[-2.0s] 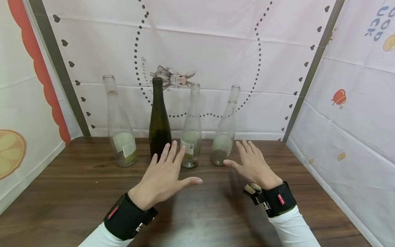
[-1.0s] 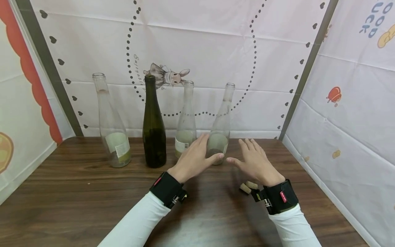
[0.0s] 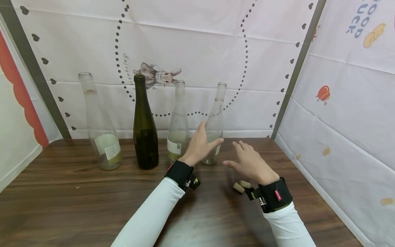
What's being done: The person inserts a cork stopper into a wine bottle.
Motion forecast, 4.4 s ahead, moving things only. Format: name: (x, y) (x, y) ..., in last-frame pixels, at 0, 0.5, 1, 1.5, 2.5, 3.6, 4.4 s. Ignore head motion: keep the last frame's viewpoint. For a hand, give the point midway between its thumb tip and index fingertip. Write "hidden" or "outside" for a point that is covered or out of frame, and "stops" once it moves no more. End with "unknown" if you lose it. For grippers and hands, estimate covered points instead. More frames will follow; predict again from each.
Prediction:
clear glass wine bottle: (214, 131) (214, 131) (215, 132) (216, 135) (199, 151) (187, 160) (187, 160)
left hand: (206, 128) (207, 124) (208, 127) (212, 130) (197, 145) (185, 154) (185, 154)
right hand: (221, 151) (225, 166) (227, 178) (227, 180) (227, 186) (227, 184) (208, 147)

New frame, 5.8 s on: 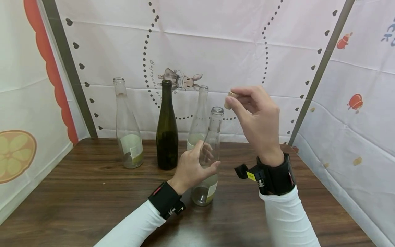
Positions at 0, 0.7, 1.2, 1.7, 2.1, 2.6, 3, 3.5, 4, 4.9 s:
tan cork stopper: (230, 100) (220, 100) (219, 102) (219, 104) (218, 105) stops
right hand: (222, 98) (211, 98) (209, 101) (208, 104) (208, 104) (208, 105) (211, 98) (206, 105) (206, 109) (206, 110)

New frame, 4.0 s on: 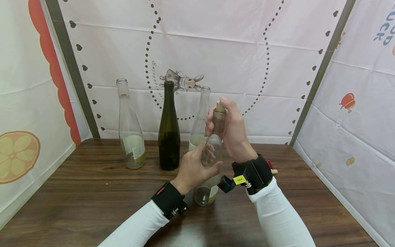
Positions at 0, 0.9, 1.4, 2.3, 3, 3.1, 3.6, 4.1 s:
clear glass wine bottle: (211, 163) (211, 163) (211, 163) (212, 162) (223, 154) (228, 151) (238, 141) (246, 138)
tan cork stopper: (220, 107) (219, 108) (220, 107) (222, 106) (236, 98) (240, 96) (251, 94) (259, 92)
left hand: (209, 155) (210, 155) (210, 155) (208, 156) (208, 149) (205, 145) (194, 137) (192, 131)
right hand: (208, 110) (208, 111) (208, 110) (203, 148) (213, 138) (217, 134) (230, 127) (238, 120)

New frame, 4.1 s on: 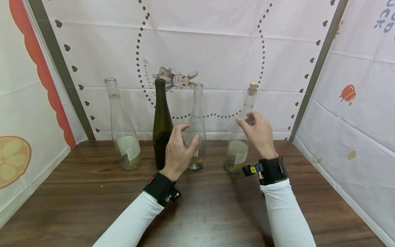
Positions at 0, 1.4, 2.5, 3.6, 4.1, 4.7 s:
clear glass wine bottle: (196, 132) (197, 133) (201, 148) (209, 167) stops
tan cork stopper: hidden hidden (271, 174) (268, 175) (273, 151) (251, 120)
left hand: (185, 130) (190, 128) (198, 143) (208, 161) stops
right hand: (233, 117) (261, 122) (263, 167) (260, 176) (263, 151) (241, 120)

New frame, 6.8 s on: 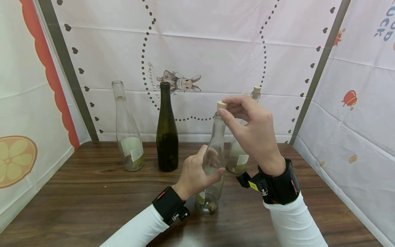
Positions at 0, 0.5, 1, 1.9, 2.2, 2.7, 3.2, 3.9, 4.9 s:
clear glass wine bottle: (212, 169) (212, 169) (213, 168) (212, 170) (211, 175) (208, 176) (209, 176) stops
tan cork stopper: (222, 107) (221, 108) (221, 107) (223, 109) (221, 112) (219, 115) (219, 115) (218, 115) (223, 113)
right hand: (213, 108) (214, 110) (213, 109) (212, 106) (206, 115) (207, 120) (207, 120) (206, 121) (212, 118)

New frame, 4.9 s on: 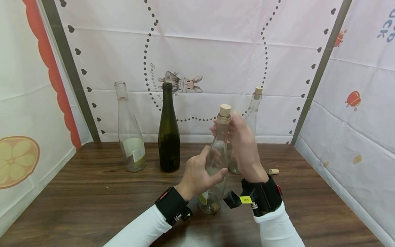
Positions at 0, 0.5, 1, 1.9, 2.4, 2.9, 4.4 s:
clear glass wine bottle: (215, 169) (212, 163) (208, 144) (202, 138) (203, 139) (203, 138) (203, 136)
tan cork stopper: (225, 110) (219, 106) (210, 89) (207, 91) (210, 93) (208, 92) (206, 87)
left hand: (214, 161) (210, 156) (206, 137) (200, 132) (201, 132) (201, 131) (196, 130)
right hand: (217, 114) (257, 116) (256, 120) (263, 157) (261, 157) (261, 157) (259, 153)

